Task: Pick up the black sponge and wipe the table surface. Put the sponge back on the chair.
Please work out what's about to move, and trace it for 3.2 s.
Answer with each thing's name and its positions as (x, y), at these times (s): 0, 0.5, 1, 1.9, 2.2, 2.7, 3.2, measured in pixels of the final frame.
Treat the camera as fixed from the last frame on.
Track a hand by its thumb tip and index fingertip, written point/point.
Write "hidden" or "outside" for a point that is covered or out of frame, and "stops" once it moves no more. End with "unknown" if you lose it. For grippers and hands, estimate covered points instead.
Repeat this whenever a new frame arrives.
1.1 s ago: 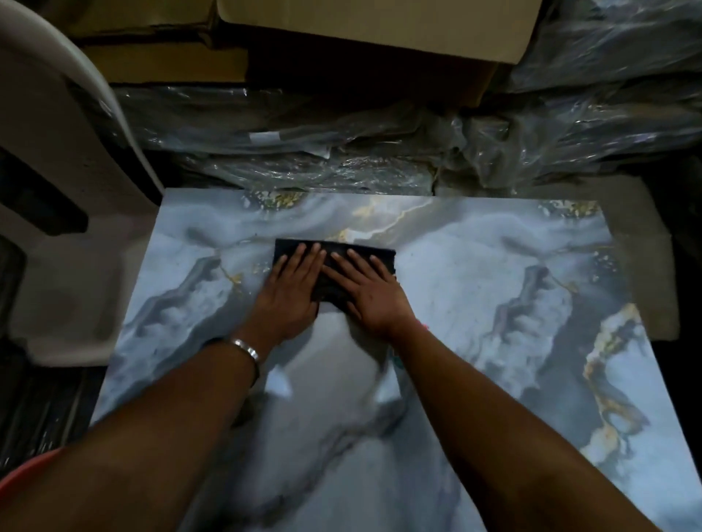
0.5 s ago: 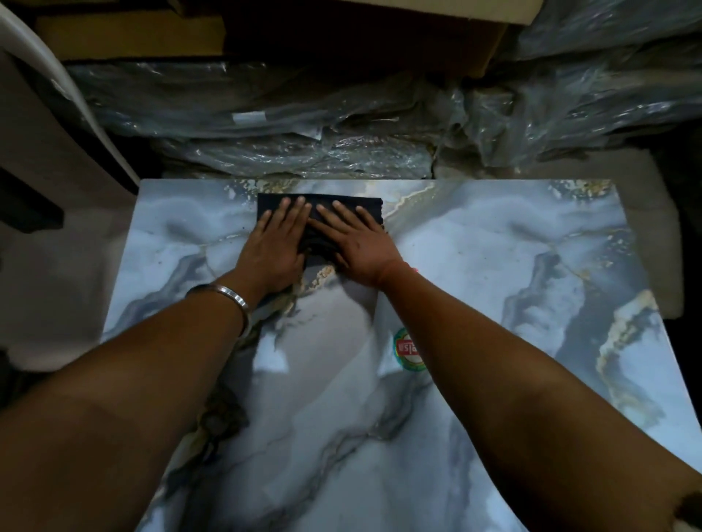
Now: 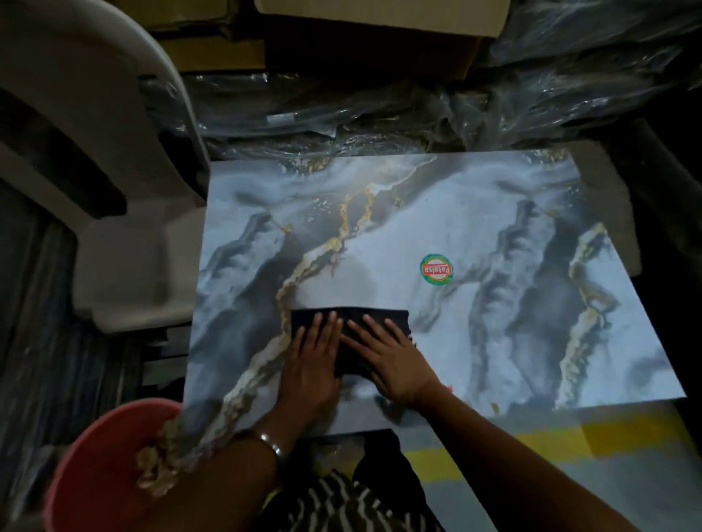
black rectangular sponge: (349, 339) (317, 449) (263, 468) (89, 322) (90, 280) (122, 238) (151, 280)
left hand: (333, 374)/(332, 326) (296, 489)/(304, 437) unknown
right hand: (365, 373)/(346, 332) (334, 485)/(310, 449) (269, 471)/(283, 440) (128, 312)/(98, 301) (120, 273)/(105, 270) (144, 236)/(119, 222) (160, 311)/(172, 271)

